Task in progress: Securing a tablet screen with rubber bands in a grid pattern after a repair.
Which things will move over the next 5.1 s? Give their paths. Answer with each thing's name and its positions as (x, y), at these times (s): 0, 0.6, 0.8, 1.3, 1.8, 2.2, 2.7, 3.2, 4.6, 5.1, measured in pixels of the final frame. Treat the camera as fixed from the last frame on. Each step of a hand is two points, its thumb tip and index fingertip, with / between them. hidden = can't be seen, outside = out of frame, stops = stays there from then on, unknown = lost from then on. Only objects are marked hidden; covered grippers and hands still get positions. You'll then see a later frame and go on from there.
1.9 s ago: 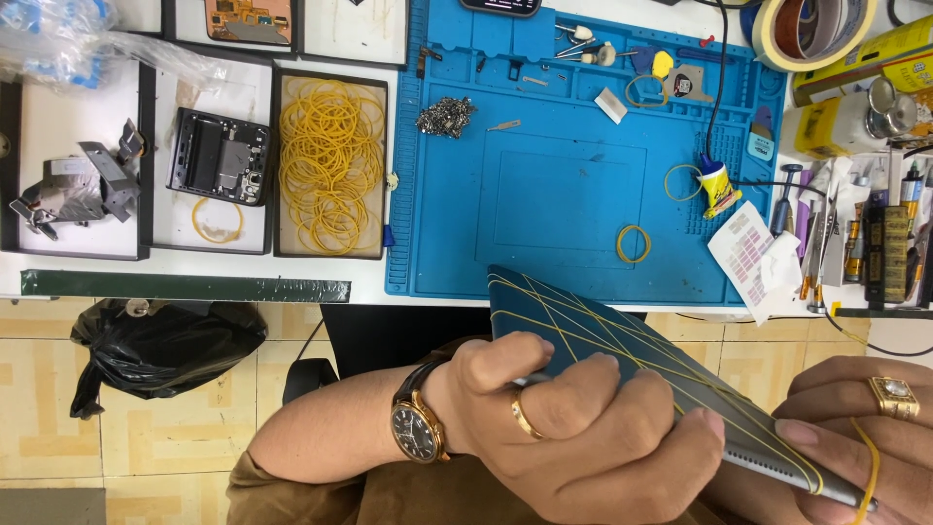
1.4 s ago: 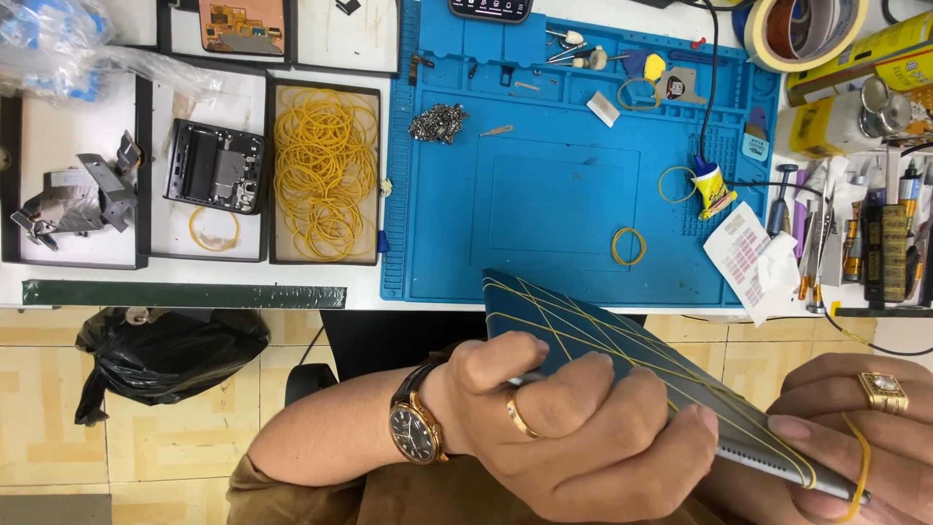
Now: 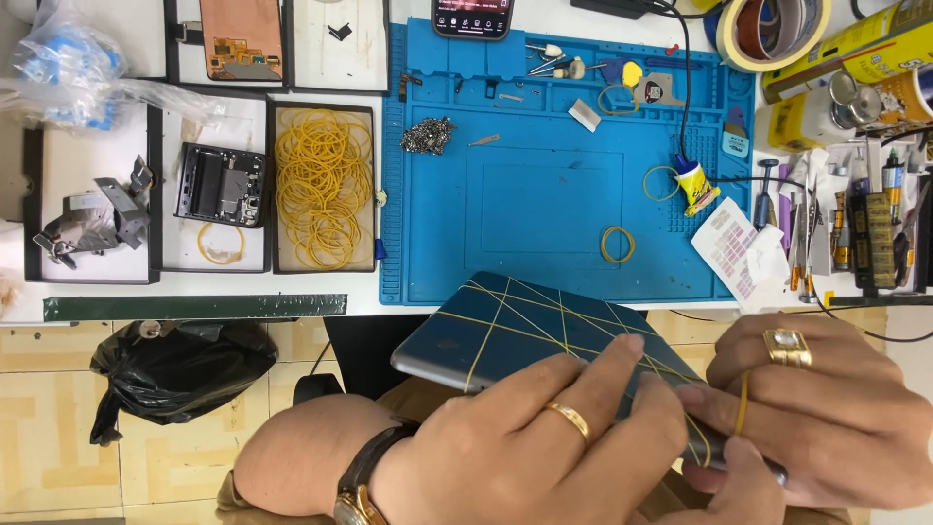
tablet: (561, 343) (695, 247) (627, 205) (562, 300) (521, 360) (482, 365) (380, 324) (311, 287) (413, 336) (350, 279)
yellow rubber band: (742, 405) (707, 266) (653, 179) (614, 291) (558, 348) (475, 335) (407, 275) (559, 257) hidden hidden
left hand: (709, 470)/(692, 434) (712, 247)/(665, 233) (641, 178)/(606, 143) (557, 293)/(562, 297) (536, 425)/(547, 447) (481, 410)/(469, 422) (222, 342)/(207, 337) (75, 327)/(33, 237) unknown
right hand: (686, 475)/(692, 408) (716, 279)/(694, 271) (691, 222)/(669, 265) (659, 325)/(617, 295) (595, 339)/(593, 328) (490, 322)/(499, 311) (524, 253)/(511, 286) (565, 294)/(539, 285) (609, 313)/(587, 292) (686, 377)/(608, 287)

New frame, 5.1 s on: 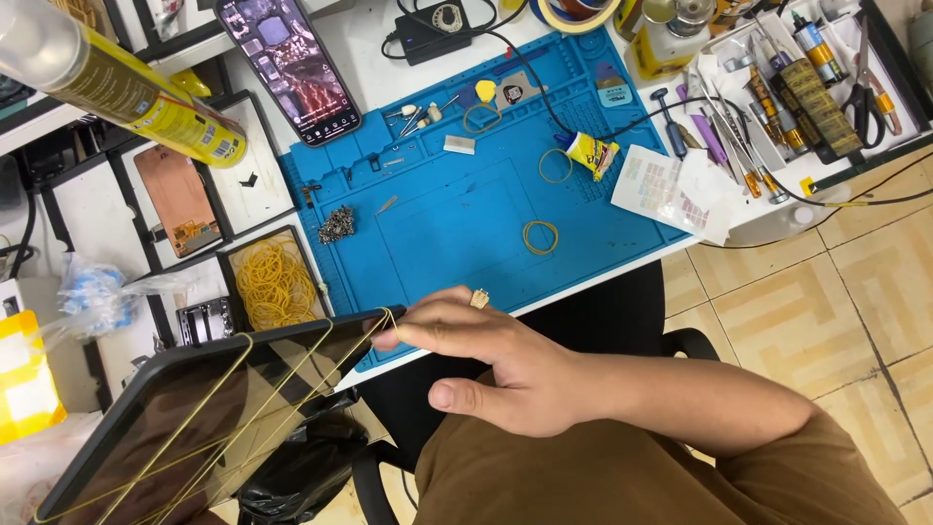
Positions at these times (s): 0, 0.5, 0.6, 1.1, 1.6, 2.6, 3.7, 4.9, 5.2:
tablet: (193, 407) (181, 381) (266, 324) (377, 264) (391, 261) (416, 273) (538, 430) outside outside
right hand: (433, 393)/(379, 337) (450, 340)/(417, 295) (447, 324)/(430, 254) (524, 247)/(488, 239) (511, 248)/(477, 231) (507, 263)/(487, 253) (706, 496)/(690, 393) outside outside

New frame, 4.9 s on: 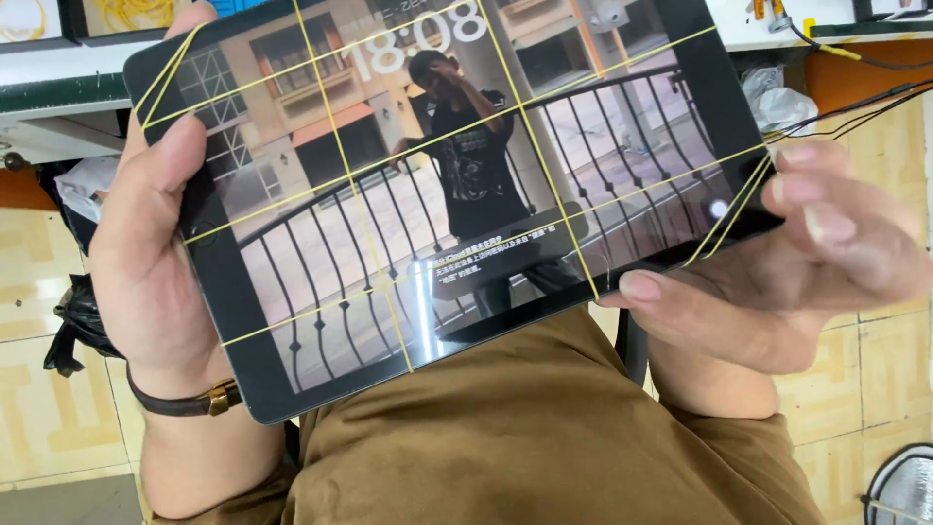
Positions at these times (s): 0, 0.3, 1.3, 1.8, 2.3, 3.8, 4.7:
tablet: (445, 168) (424, 170) (460, 140) (457, 136) (418, 133) (408, 51) (256, 76)
left hand: (179, 139)/(199, 31) (179, 146)/(190, 38) (257, 147)/(194, 36) (272, 142)/(222, 45) (275, 134)/(223, 59) (40, 155)/(177, 12) (239, 131)/(210, 100)
right hand: (638, 279)/(640, 299) (609, 291)/(597, 325) (559, 278)/(534, 299) (508, 289)/(489, 315) (498, 296)/(467, 314) (459, 235)/(461, 262) outside

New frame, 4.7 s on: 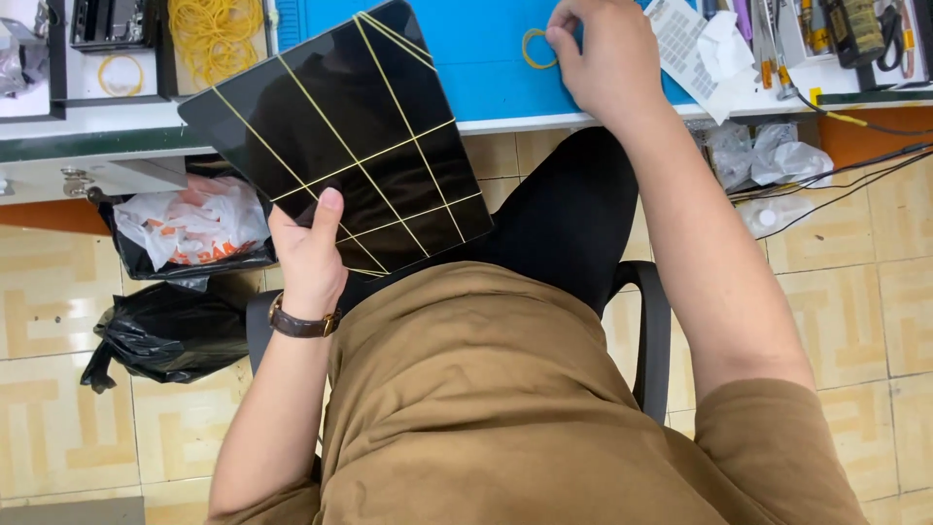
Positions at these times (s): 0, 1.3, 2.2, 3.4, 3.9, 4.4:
tablet: (350, 146) (443, 166) (504, 245) (270, 163) (205, 197) (181, 151)
yellow rubber band: (541, 48) (538, 29) (528, 256) (516, 265) (491, 232) hidden
left hand: (331, 191)/(310, 165) (401, 211)/(402, 208) (448, 240)/(477, 245) (112, 187)/outside (61, 274)/outside (23, 265)/outside
right hand: (554, 29)/(554, 38) (530, 85)/(494, 29) (467, 265)/(524, 259) (537, 271)/(542, 271) (518, 244)/(517, 267) (526, 234)/(498, 225)

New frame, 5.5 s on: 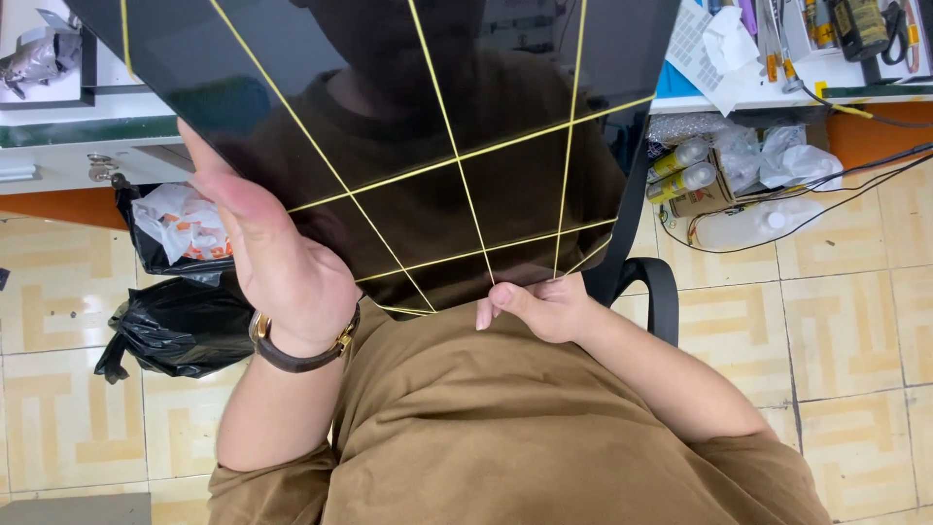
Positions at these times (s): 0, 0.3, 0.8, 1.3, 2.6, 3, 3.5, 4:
tablet: (430, 139) (447, 165) (478, 206) (437, 145) (482, 216) (474, 214) (491, 214) (483, 211)
left hand: (212, 190)/(177, 117) (208, 250)/(171, 143) (223, 311)/(202, 197) (276, 142)/(276, 71) (370, 218)/(407, 233) (359, 218)/(397, 228) (360, 221)/(403, 239) (373, 207)/(396, 240)
right hand: (496, 290)/(484, 321) (500, 315)/(509, 350) (500, 332)/(504, 359) (495, 293)/(499, 331) (571, 219)/(579, 150) (552, 293)/(589, 186) (538, 314)/(590, 211) (496, 283)/(549, 212)

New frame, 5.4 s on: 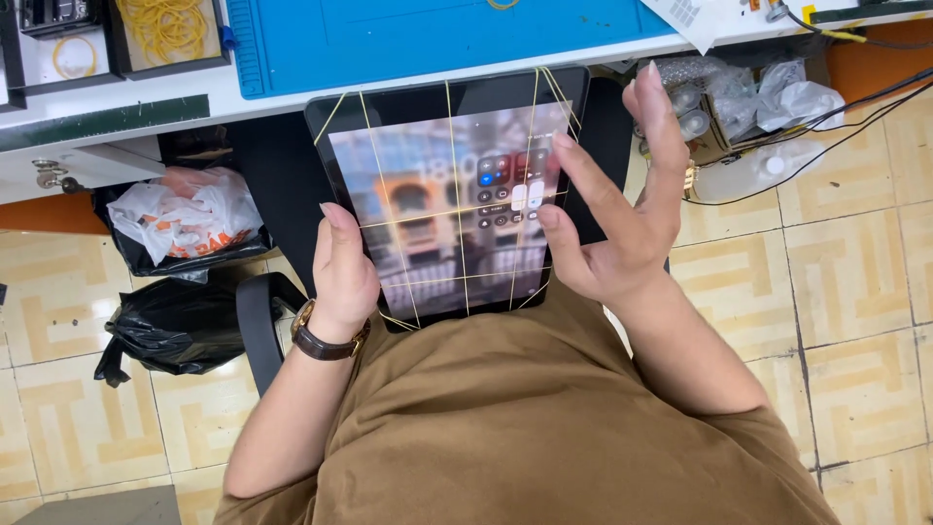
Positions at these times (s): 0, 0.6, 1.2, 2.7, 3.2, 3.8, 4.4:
tablet: (449, 201) (430, 194) (425, 186) (392, 103) (380, 95) (407, 80) (432, 58)
left hand: (329, 211)/(346, 247) (326, 211)/(352, 241) (319, 204)/(376, 159) (378, 190)/(371, 175) (362, 172)/(362, 170) (376, 168)/(374, 146) (416, 161)/(419, 169)
right hand: (552, 205)/(557, 137) (429, 266)/(422, 204) (426, 280)/(421, 203) (595, 75)/(580, 62) (502, 172)/(473, 143) (510, 171)/(485, 161) (568, 157)/(532, 173)

